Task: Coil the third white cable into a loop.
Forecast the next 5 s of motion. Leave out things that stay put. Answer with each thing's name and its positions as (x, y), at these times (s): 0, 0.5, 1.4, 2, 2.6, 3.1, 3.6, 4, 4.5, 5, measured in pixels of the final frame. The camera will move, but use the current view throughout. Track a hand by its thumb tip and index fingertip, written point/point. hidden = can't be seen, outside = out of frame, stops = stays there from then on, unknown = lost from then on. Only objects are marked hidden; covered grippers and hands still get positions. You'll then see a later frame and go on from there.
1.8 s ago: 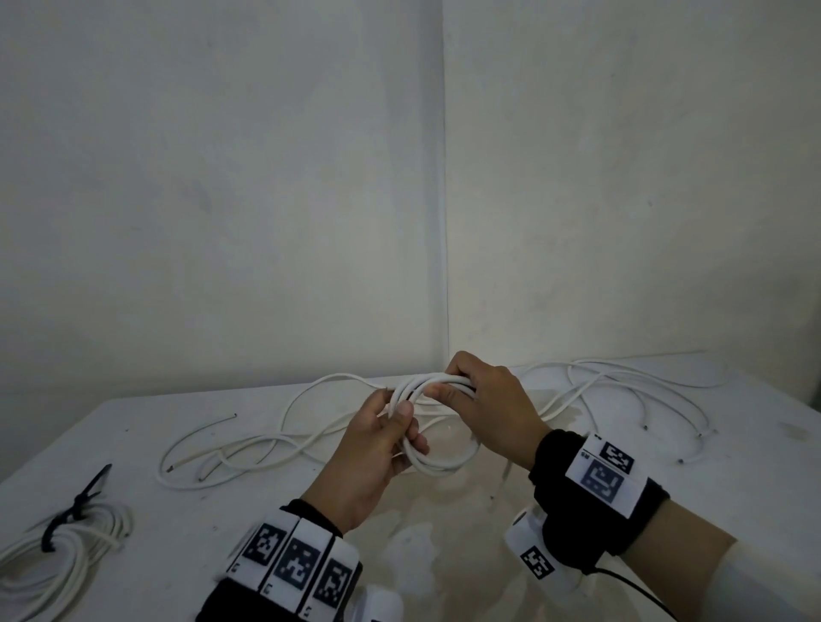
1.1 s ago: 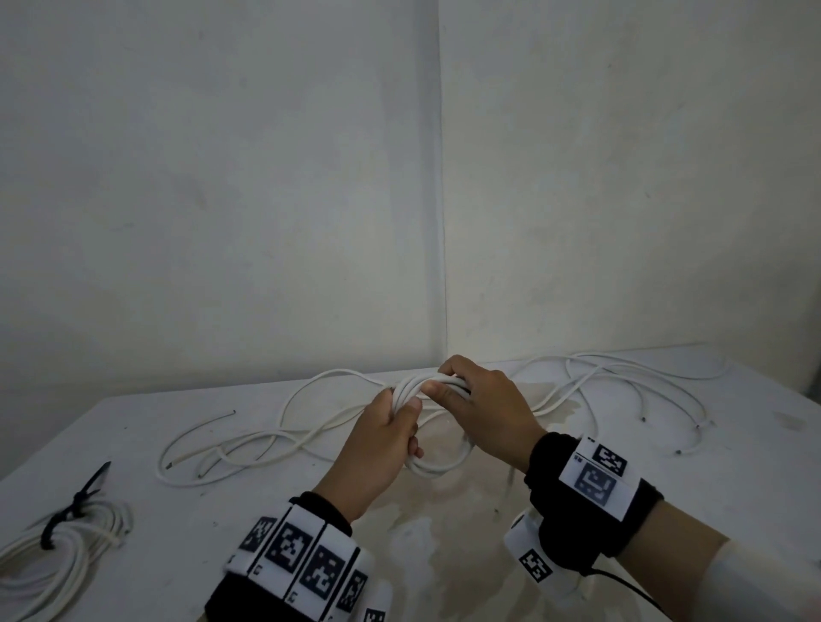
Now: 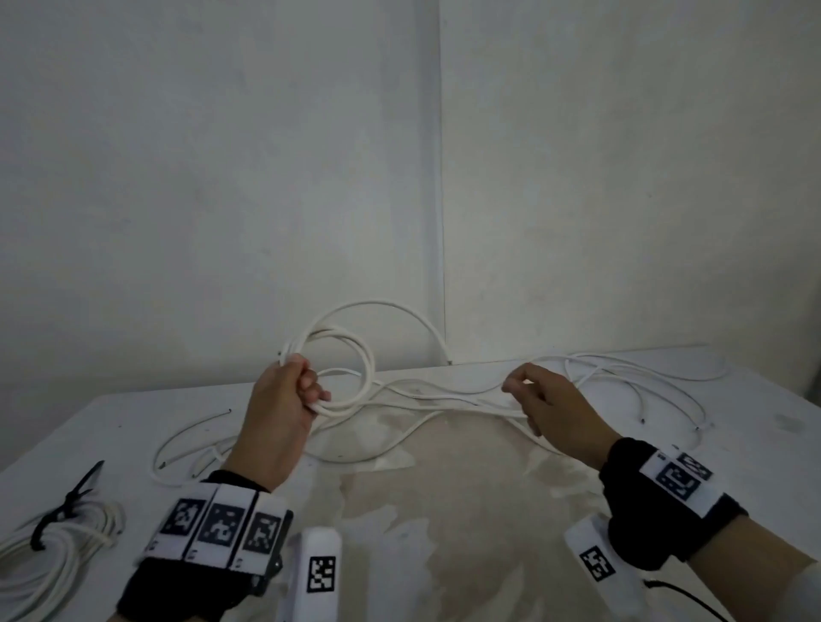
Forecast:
white cable: (346, 337) (392, 364) (418, 375) (411, 355) (393, 347) (410, 356) (418, 367) (433, 488) (434, 380) (487, 487)
left hand: (303, 356)/(309, 366) (354, 381)/(362, 398) (382, 390)/(391, 408) (378, 373)/(386, 393) (358, 361)/(368, 378) (368, 390)/(392, 389) (383, 367)/(395, 411) (404, 363)/(432, 419) (397, 386)/(425, 414) (466, 392)/(463, 418)
right hand: (504, 381)/(506, 394) (448, 371)/(441, 375) (450, 352)/(428, 386) (419, 420)/(437, 391) (426, 468)/(434, 411) (436, 373)/(422, 371) (436, 373)/(428, 376) (427, 384)/(423, 376) (455, 365)/(450, 396) (495, 381)/(468, 391)

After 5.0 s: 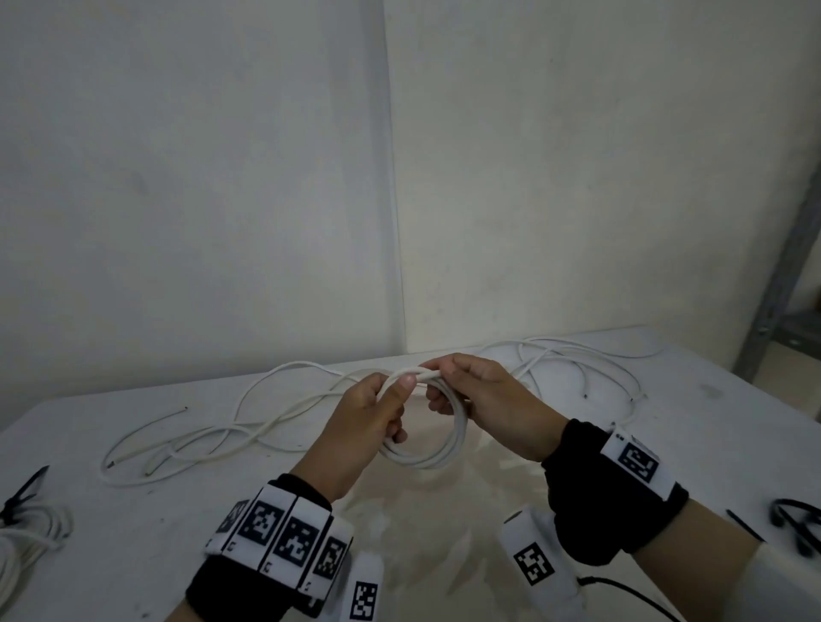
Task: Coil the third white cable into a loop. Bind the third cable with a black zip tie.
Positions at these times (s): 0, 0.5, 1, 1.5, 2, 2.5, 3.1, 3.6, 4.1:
white cable: (430, 459) (500, 477) (588, 464) (606, 474) (560, 453) (500, 446) (433, 463) (417, 400) (401, 401)
black zip tie: (743, 525) (743, 525) (787, 556) outside (661, 477) (593, 426) (472, 434) (425, 428) (394, 425)
left hand: (410, 372)/(408, 397) (483, 385)/(484, 414) (551, 415)/(558, 432) (572, 429)/(568, 442) (526, 413)/(523, 426) (463, 402)/(458, 419) (409, 400)/(405, 416) (389, 401)/(398, 386) (368, 399)/(396, 409)
right hand: (437, 361)/(414, 371) (506, 376)/(487, 380) (586, 402)/(567, 395) (761, 549)/(783, 542) (649, 478)/(658, 485) (556, 443)/(563, 423) (470, 446)/(471, 451) (425, 438)/(433, 431) (412, 449)/(389, 444)

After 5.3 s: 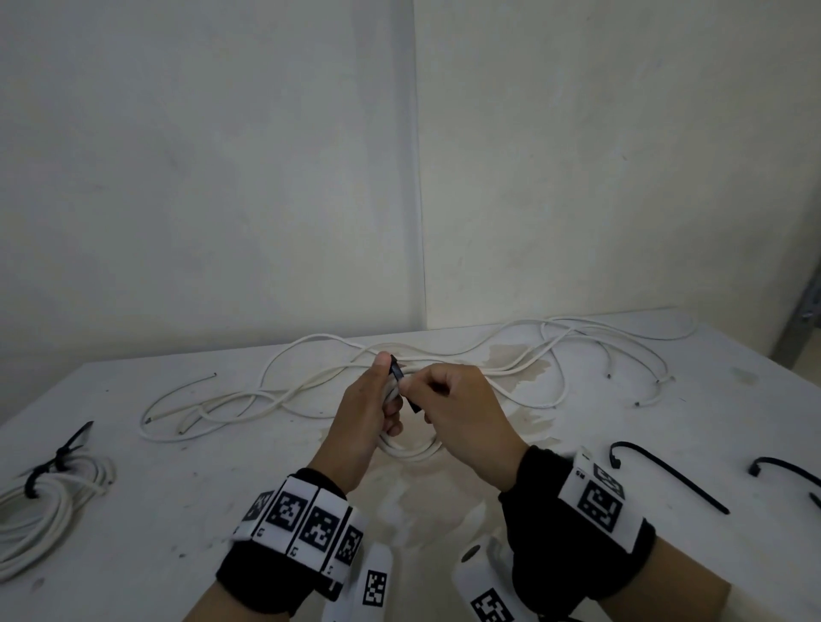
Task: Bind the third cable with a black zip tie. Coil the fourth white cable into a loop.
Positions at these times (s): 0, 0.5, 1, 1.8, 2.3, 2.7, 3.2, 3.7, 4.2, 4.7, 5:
white cable: (410, 451) (400, 444) (400, 444) (434, 472) (434, 463) (444, 465) (402, 460) (310, 478) (155, 541) (2, 574) (4, 561)
black zip tie: (399, 377) (389, 362) (401, 352) (427, 361) (432, 330) (444, 318) (398, 343) (349, 368) (206, 409) (58, 472) (49, 473)
left hand: (387, 351)/(406, 387) (380, 351)/(409, 374) (397, 355)/(421, 360) (420, 371)/(443, 381) (425, 367)/(443, 380) (433, 366)/(454, 377) (383, 362)/(390, 369) (301, 404)/(300, 394) (147, 454)/(156, 437) outside outside
right hand: (401, 376)/(406, 405) (387, 372)/(384, 384) (401, 375)/(397, 394) (430, 320)/(423, 329) (419, 329)/(433, 352) (430, 310)/(441, 334) (404, 358)/(396, 380) (347, 394)/(323, 392) (199, 451)/(206, 413) (212, 433)/(230, 408) (243, 421)/(258, 405)

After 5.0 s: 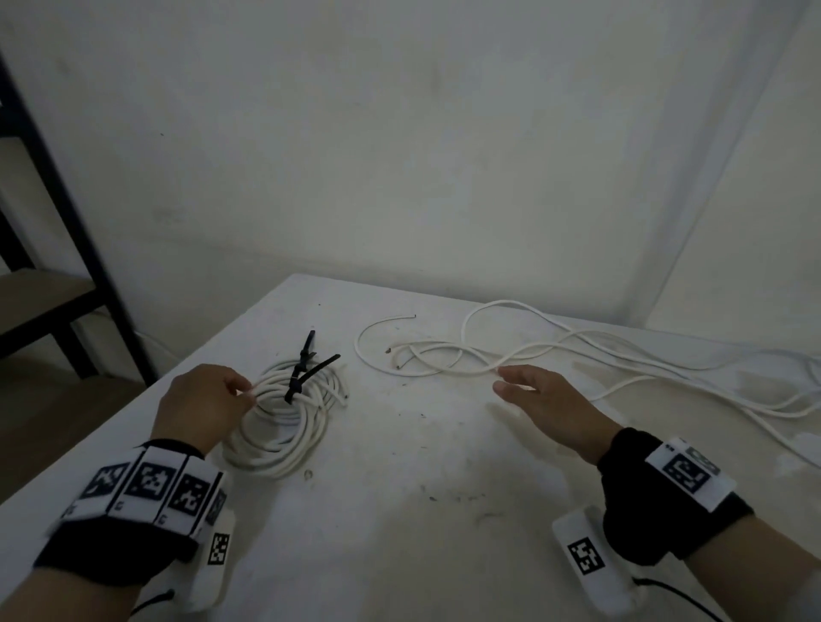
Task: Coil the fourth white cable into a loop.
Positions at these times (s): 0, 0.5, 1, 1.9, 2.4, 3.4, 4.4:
white cable: (282, 442) (275, 422) stops
white cable: (564, 348) (564, 348) (498, 348) (605, 289) (735, 361) outside outside
left hand: (252, 394)/(247, 388) (386, 349)/(376, 335) (449, 371)/(446, 365) (485, 272)/(485, 297) (581, 286)/(603, 303) (717, 330)/(710, 362) (708, 324)/(676, 345)
right hand: (493, 382)/(495, 366) (539, 374)/(543, 358) (523, 360)/(500, 336) (683, 344)/(686, 347) (776, 400)/(754, 395) (804, 322)/(786, 342) (729, 313)/(733, 338)

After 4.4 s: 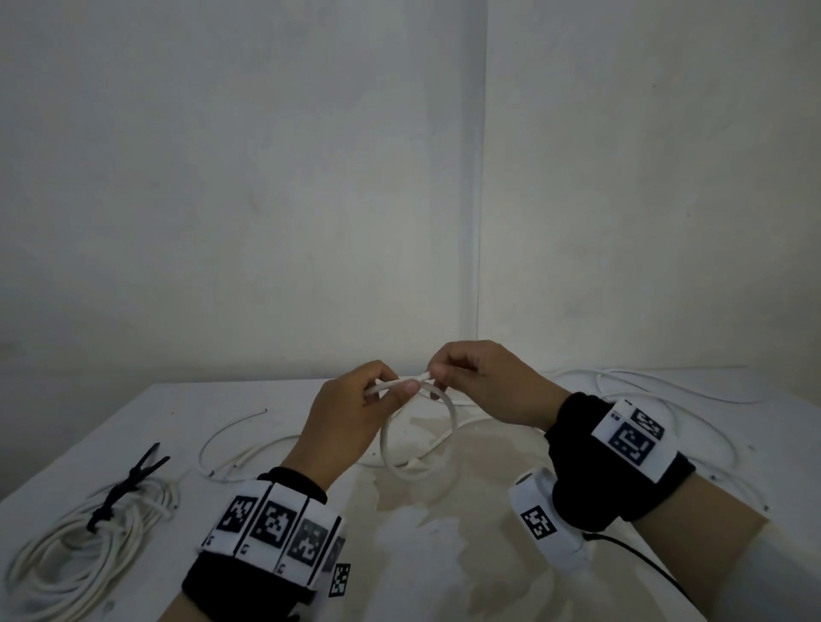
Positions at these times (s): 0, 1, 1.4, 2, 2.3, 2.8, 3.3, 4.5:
white cable: (434, 389) (424, 378) (421, 375) (429, 372) (426, 373) (435, 376) (435, 379) (433, 386)
left hand: (411, 378)/(398, 398) (420, 384)/(426, 384) (415, 380)/(411, 387) (383, 388)/(403, 396) (423, 417)/(393, 406) (419, 409)/(421, 397) (401, 395)/(423, 404) (406, 395)/(412, 416)
right hand: (426, 366)/(426, 385) (429, 363)/(425, 388) (429, 364)/(432, 379) (452, 361)/(459, 374) (447, 361)/(454, 375) (456, 362)/(463, 376) (454, 366)/(464, 380) (458, 379)/(464, 392)

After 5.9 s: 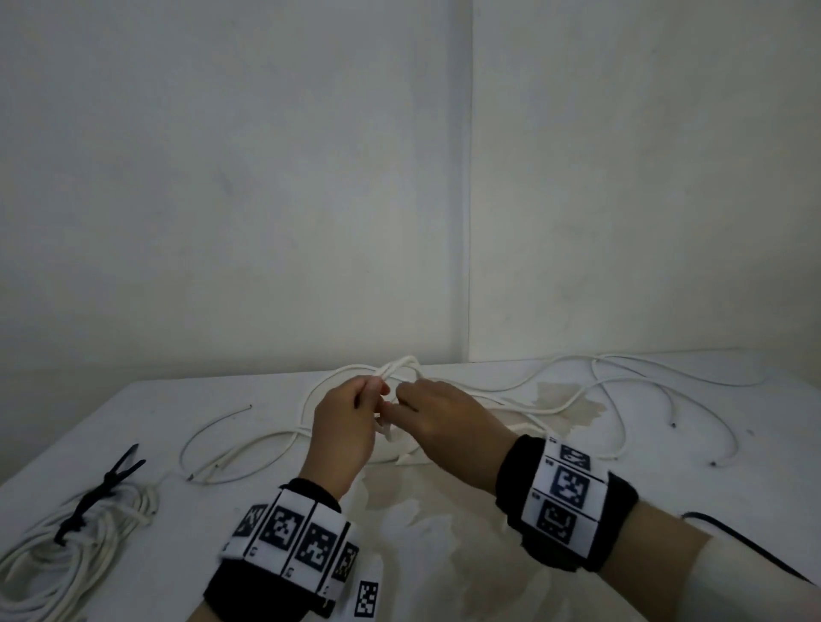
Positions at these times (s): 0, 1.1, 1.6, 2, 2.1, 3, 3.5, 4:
white cable: (403, 364) (408, 400) (369, 344) (329, 332) (336, 334) (410, 367) (429, 486) (463, 408)
left hand: (372, 374)/(392, 394) (363, 393)/(385, 419) (317, 359)/(345, 364) (272, 348)/(295, 347) (283, 349)/(308, 349) (372, 372)/(398, 380) (402, 388)/(417, 417) (411, 386)/(441, 411)
right hand: (417, 413)/(397, 421) (406, 375)/(394, 377) (440, 368)/(429, 371) (432, 403)/(416, 370) (431, 454)/(428, 425) (403, 494)/(416, 463) (401, 398)/(412, 390) (433, 372)/(431, 377)

